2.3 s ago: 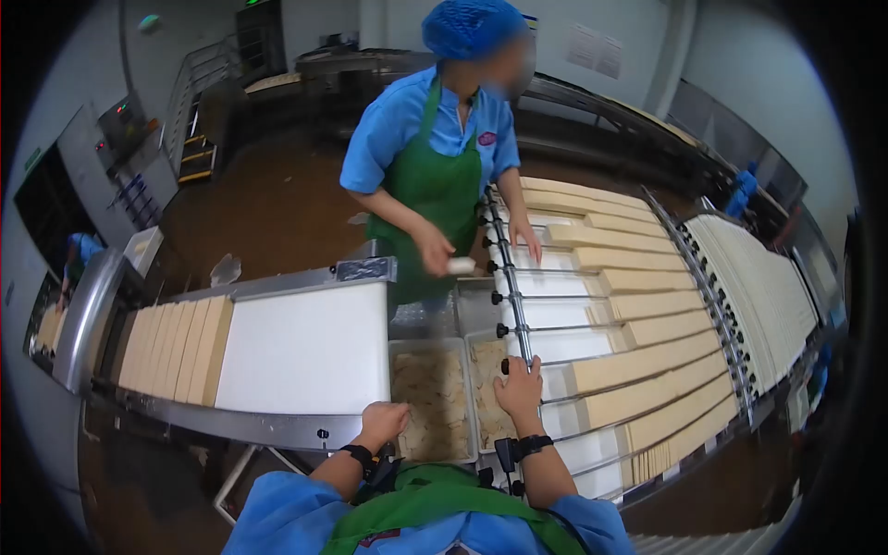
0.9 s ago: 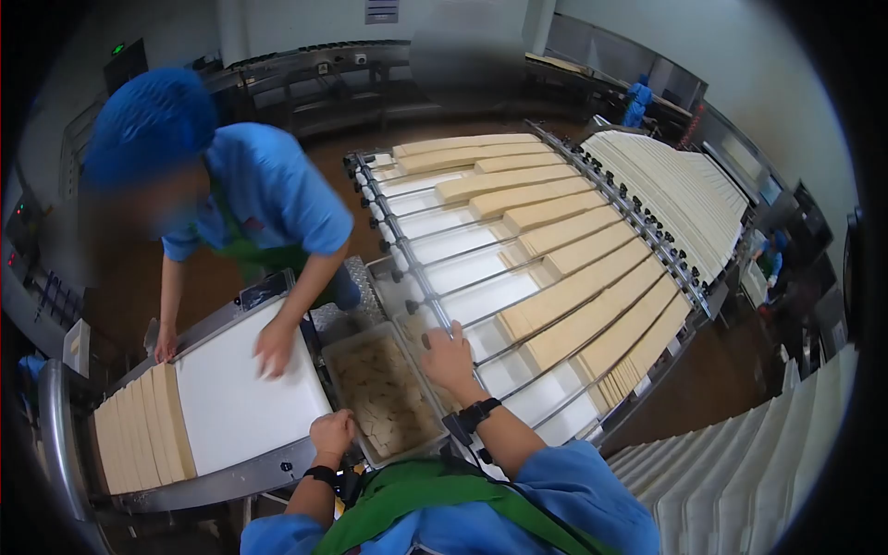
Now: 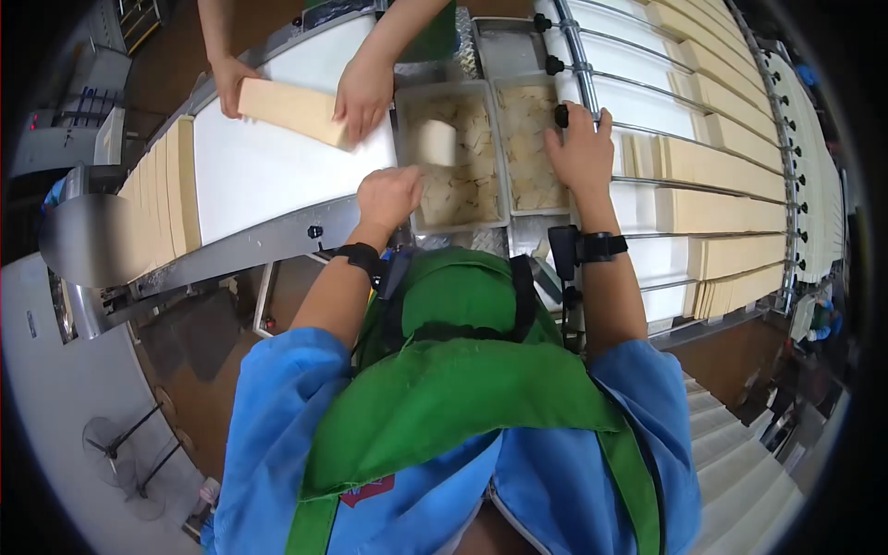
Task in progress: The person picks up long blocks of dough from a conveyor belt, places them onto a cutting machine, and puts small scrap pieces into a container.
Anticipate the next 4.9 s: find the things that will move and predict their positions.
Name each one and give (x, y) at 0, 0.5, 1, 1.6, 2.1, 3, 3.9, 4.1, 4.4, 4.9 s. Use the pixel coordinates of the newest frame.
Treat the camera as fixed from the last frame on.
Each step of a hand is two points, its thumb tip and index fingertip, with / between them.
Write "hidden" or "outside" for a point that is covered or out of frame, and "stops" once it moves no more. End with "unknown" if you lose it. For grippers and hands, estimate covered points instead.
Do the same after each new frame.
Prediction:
left hand: (417, 179)/(418, 176) (414, 179)/(419, 177) (413, 180)/(415, 179) (413, 181)/(416, 181) (410, 181)/(415, 178) (408, 184)/(411, 181) (227, 217)/(212, 218) (213, 233)/(192, 245) (206, 222)/(179, 235) (211, 220)/(182, 225)
right hand: (554, 132)/(570, 103) (550, 133)/(568, 104) (546, 136)/(568, 105) (539, 139)/(567, 105) (536, 136)/(563, 108) (532, 138)/(562, 106) (539, 124)/(571, 109) (542, 122)/(577, 110) (413, 100)/(436, 65) (209, 138)/(214, 105)

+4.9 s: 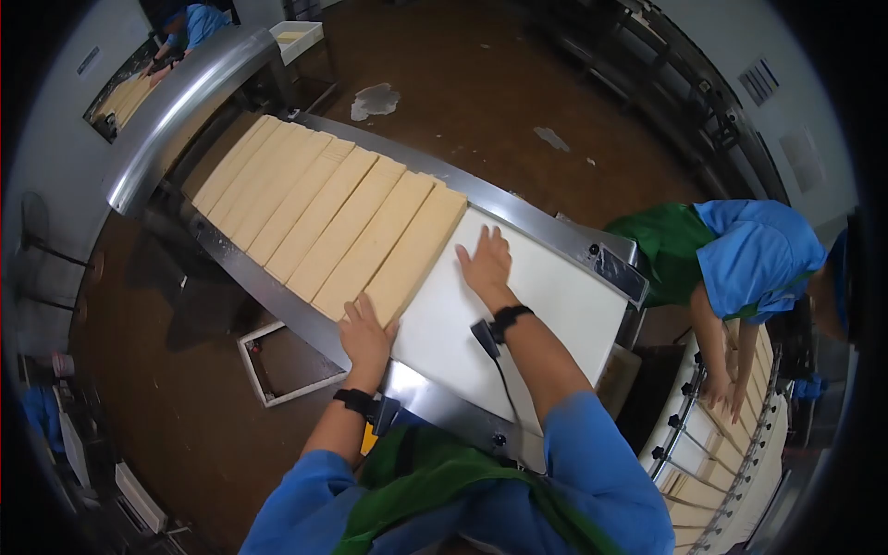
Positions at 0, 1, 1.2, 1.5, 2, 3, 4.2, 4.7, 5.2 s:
long beige dough block: (420, 255) (593, 385) (647, 423) (671, 436) (674, 440) (689, 456) hidden hidden (697, 466)
long beige dough block: hidden hidden hidden hidden hidden (596, 385) (417, 256) (420, 258) (619, 381)
small dough scrap: hidden hidden hidden hidden (685, 449) (666, 436) hidden hidden hidden
left hand: (396, 324)/(360, 294) (548, 417)/(559, 378) (615, 442)/(642, 411) (677, 456)/(703, 434) (682, 461)/(701, 436) (641, 449)/(649, 443) (393, 318)/(354, 287) (394, 324)/(363, 289) (510, 406)/(507, 362)
right hand: (459, 251)/(488, 227) (640, 374)/(659, 385) (693, 431)/(698, 444) (704, 454)/(697, 462) (709, 462)/(703, 466) (694, 454)/(702, 451) (456, 247)/(477, 220) (437, 222)/(465, 206) (605, 339)/(633, 348)

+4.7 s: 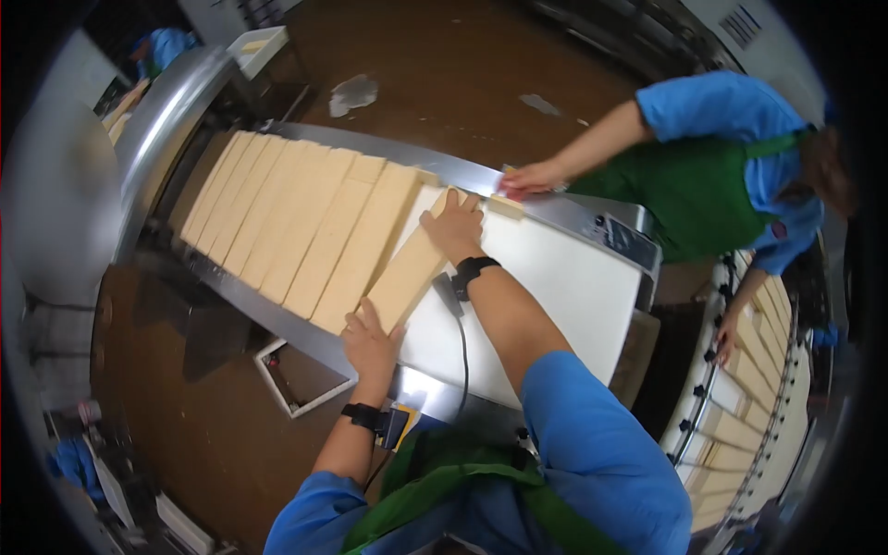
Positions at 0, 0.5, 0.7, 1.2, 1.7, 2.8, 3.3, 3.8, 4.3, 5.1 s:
long beige dough block: (413, 266) (619, 358) (677, 396) (740, 401) (737, 401) (724, 391) (732, 417) stops
long beige dough block: hidden hidden hidden hidden hidden (403, 262) (403, 262) (403, 262) (402, 252) (551, 334)
square pale dough scrap: hidden hidden hidden hidden (728, 377) (700, 394) hidden hidden hidden hidden
left hand: (401, 329)/(363, 300) (530, 399)/(522, 354) (592, 402)/(608, 366) (717, 397)/(735, 379) (719, 385)/(732, 373) (695, 398)/(707, 383) (597, 384)/(597, 372) (391, 329)/(344, 319) (394, 323)/(354, 298) (496, 384)/(478, 341)
right hand: (429, 218)/(457, 196) (620, 317)/(650, 321) (682, 364)/(699, 375) (745, 393)/(739, 401) (745, 399)/(739, 401) (741, 396)/(743, 405) (704, 396)/(709, 390) (577, 329)/(581, 312) (425, 216)/(443, 186) (582, 298)/(619, 298)

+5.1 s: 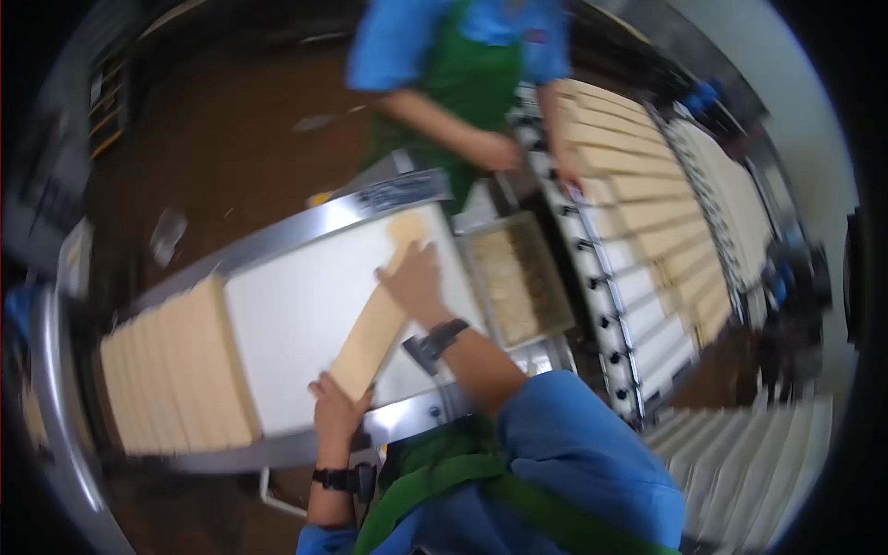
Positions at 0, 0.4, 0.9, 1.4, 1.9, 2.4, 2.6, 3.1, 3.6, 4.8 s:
long beige dough block: (375, 326) (598, 309) (678, 378) (690, 358) (697, 353) (706, 344) stops
thin dough scrap: hidden hidden hidden hidden (671, 379) (631, 315) (582, 304) hidden hidden hidden
left hand: (369, 396)/(328, 375) (535, 352)/(537, 311) (648, 416)/(659, 418) (655, 391)/(664, 393) (661, 378)/(670, 382) (625, 317)/(630, 308) (579, 303)/(583, 286) (697, 434)/(702, 425) (709, 433)/(710, 422) (493, 368)/(485, 369)
right hand: (383, 274)/(419, 245) (622, 281)/(641, 285) (690, 345)/(688, 350) (701, 330)/(701, 332) (702, 322)/(711, 326) (678, 312)/(683, 304) (646, 293)/(650, 279) (594, 276)/(606, 257) stops

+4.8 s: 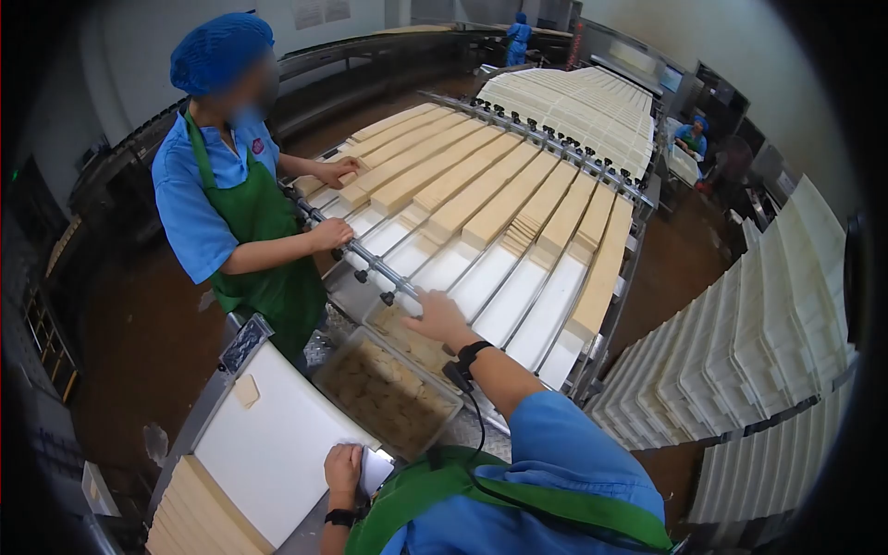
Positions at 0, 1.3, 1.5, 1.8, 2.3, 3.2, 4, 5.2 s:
long beige dough block: (222, 511) (222, 511) (222, 511) (222, 511) (207, 502) (235, 461) (546, 320) (578, 263)
left hand: (359, 449)/(355, 452) (365, 451)/(358, 452) (360, 449)/(356, 451) (295, 481)/(288, 479) (271, 522)/(246, 534) (302, 499)/(268, 494) (514, 398)/(518, 363) (543, 319)/(555, 300)
right hand: (406, 319)/(418, 287) (406, 320)/(419, 287) (406, 319)/(418, 289) (403, 309)/(411, 289) (259, 438)/(247, 412) (249, 405)/(258, 370) (559, 273)/(571, 273) (572, 240)/(590, 233)

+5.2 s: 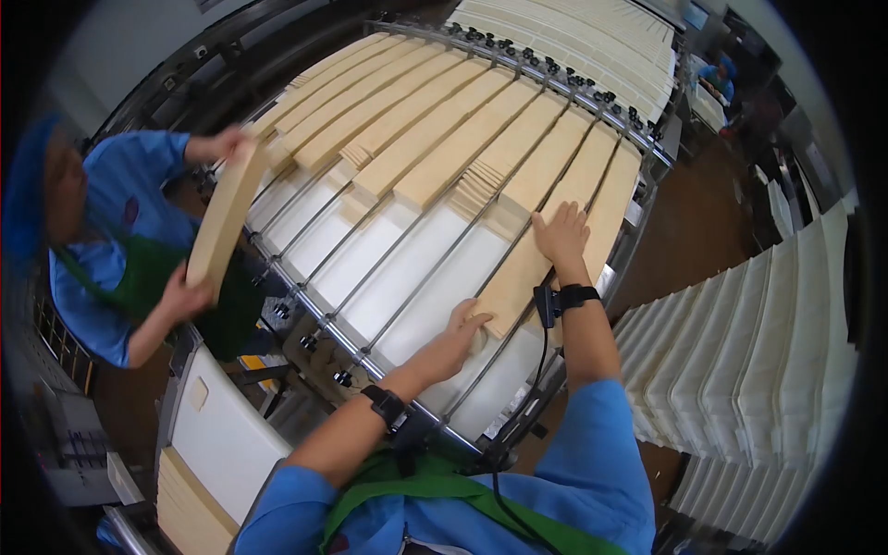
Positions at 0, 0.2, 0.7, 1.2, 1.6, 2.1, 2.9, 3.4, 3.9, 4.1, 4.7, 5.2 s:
long beige dough block: (520, 277) (527, 275) (584, 199) (584, 199) (584, 199) (584, 199) (584, 199) (584, 199) (584, 199) (584, 199) (584, 199) hidden
long beige dough block: (203, 497) (203, 497) (203, 497) (203, 497) (192, 484) (197, 478) (324, 379) (436, 305) (461, 270) (463, 276) (462, 268) (462, 268)
small dough scrap: (476, 334) (418, 348) hidden hidden hidden hidden hidden hidden hidden hidden hidden hidden
small dough scrap: hidden hidden hidden hidden hidden hidden hidden hidden (418, 334) (394, 337) hidden hidden
left hand: (466, 347)/(486, 321) (399, 363)/(409, 327) (283, 411)/(268, 395) (232, 513)/(223, 521) (233, 506)/(219, 518) (232, 503)/(216, 510) (294, 443)/(261, 408) (376, 386)/(375, 351) (403, 342)/(415, 310) (383, 349)/(389, 313) (279, 428)/(269, 414) (237, 491)/(232, 486)
right hand: (539, 214)/(569, 202) (529, 222)/(562, 207) (324, 344)/(317, 312) (229, 419)/(226, 408) (188, 458)/(175, 436) (179, 453)/(167, 420) (378, 291)/(425, 275) (485, 218)/(507, 219) (496, 212)/(525, 201) (486, 217)/(524, 203) (338, 342)/(336, 300) (267, 447)/(258, 440)

